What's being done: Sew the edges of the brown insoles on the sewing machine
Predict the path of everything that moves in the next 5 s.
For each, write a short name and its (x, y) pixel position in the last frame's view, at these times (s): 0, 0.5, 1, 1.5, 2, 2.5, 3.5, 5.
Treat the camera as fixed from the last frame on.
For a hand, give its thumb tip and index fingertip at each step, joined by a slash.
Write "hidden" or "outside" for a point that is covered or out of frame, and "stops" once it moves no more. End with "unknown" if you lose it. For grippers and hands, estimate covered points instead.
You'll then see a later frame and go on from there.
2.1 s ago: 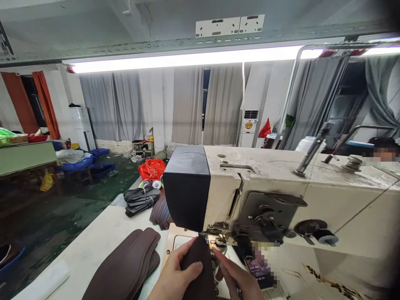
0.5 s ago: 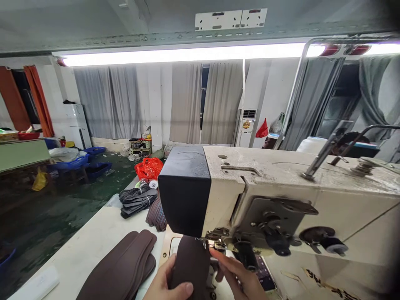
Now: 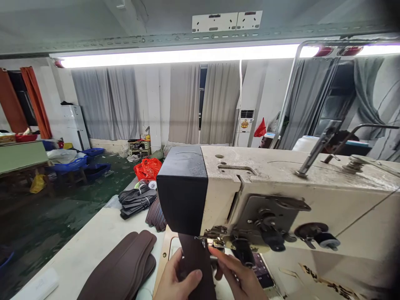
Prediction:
brown insole: (196, 262) (199, 260) (193, 246) (179, 253) (199, 277) (198, 279) (194, 251) (116, 271)
brown insole: hidden hidden (190, 294) (190, 294) (190, 294) (190, 294) (190, 294) outside
left hand: (200, 268)/(197, 250) (201, 269)/(197, 240) (200, 244)/(193, 234) (195, 241)/(192, 237) (204, 280)/(199, 254) (203, 294)/(196, 257) (201, 250)/(191, 236) (132, 289)/(133, 275)
right hand: (220, 265)/(208, 249) (221, 264)/(209, 246) (219, 260)/(207, 245) (220, 261)/(207, 244) (219, 258)/(206, 246) (219, 256)/(207, 249) (219, 260)/(206, 247) (202, 297)/(203, 282)

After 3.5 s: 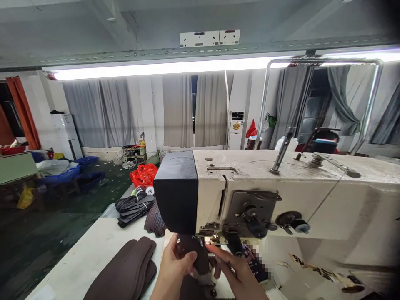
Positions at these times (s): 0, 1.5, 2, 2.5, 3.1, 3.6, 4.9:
brown insole: (193, 251) (117, 278) stops
brown insole: (191, 289) outside (195, 294) (196, 276) (191, 269) (191, 265) (195, 250)
small dark thread snips: hidden hidden hidden (229, 277) (230, 271) stops
left hand: (199, 248)/(189, 236) (134, 295)/(134, 282) (193, 272)/(190, 252) (200, 262)/(194, 242) (199, 280)/(193, 246) (197, 257)/(191, 238) (199, 251)/(193, 240)
right hand: (216, 257)/(204, 246) (203, 297)/(204, 282) unknown

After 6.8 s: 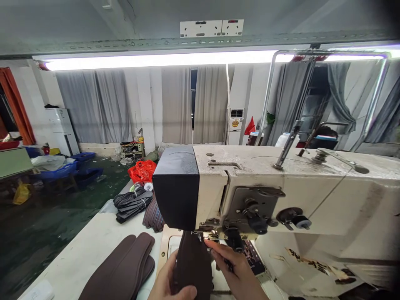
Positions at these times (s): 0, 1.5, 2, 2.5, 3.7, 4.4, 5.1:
brown insole: (193, 267) (188, 238) (191, 238) (113, 290) (115, 272) stops
brown insole: (183, 287) (183, 287) (183, 287) outside (196, 279) (193, 274) (191, 267)
small dark thread snips: (228, 264) hidden hidden hidden (235, 288) (227, 266) (227, 265)
left hand: (196, 287)/(191, 252) (194, 229)/(193, 220) (192, 223)/(189, 220) (100, 285)/(102, 274) (196, 259)/(192, 239) (191, 278)/(187, 248) (194, 255)/(191, 236)
right hand: (214, 253)/(204, 241) (212, 270)/(207, 248) unknown

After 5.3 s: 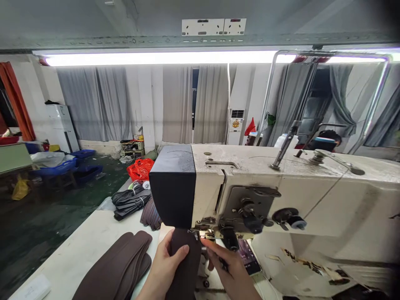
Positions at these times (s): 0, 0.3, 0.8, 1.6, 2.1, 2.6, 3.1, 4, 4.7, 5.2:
brown insole: (186, 262) (189, 258) (193, 257) (162, 245) (167, 270) (194, 270) (192, 261) (190, 248) (191, 236) (191, 234)
left hand: (191, 243)/(188, 232) (190, 245)/(186, 234) (192, 261)/(184, 235) (197, 250)/(191, 254) (187, 244)/(185, 238) (194, 274)/(189, 257) unknown

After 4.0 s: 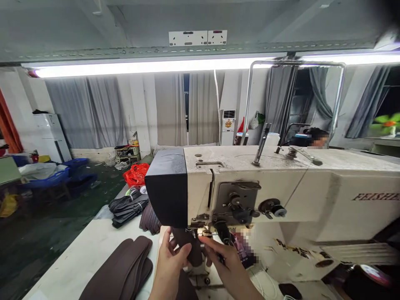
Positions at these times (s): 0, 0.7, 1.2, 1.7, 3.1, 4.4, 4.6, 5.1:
brown insole: (188, 246) (189, 235) (190, 234) (127, 274) (110, 273) stops
brown insole: (186, 287) (186, 287) (186, 287) outside (183, 270) (183, 257) (183, 255) (186, 253)
left hand: (191, 239)/(177, 226) (190, 224)/(189, 216) (192, 225)/(188, 220) (124, 278)/(122, 263) (192, 259)/(193, 241) unknown

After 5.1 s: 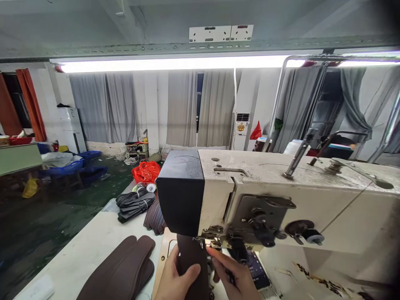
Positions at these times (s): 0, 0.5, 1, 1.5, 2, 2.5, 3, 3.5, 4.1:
brown insole: (193, 265) (198, 266) (195, 249) (165, 254) (177, 264) (190, 276) (197, 275) (196, 277) (191, 262)
left hand: (200, 259)/(195, 244) (204, 277)/(199, 253) (199, 249)/(191, 238) (196, 251)/(189, 258) unknown

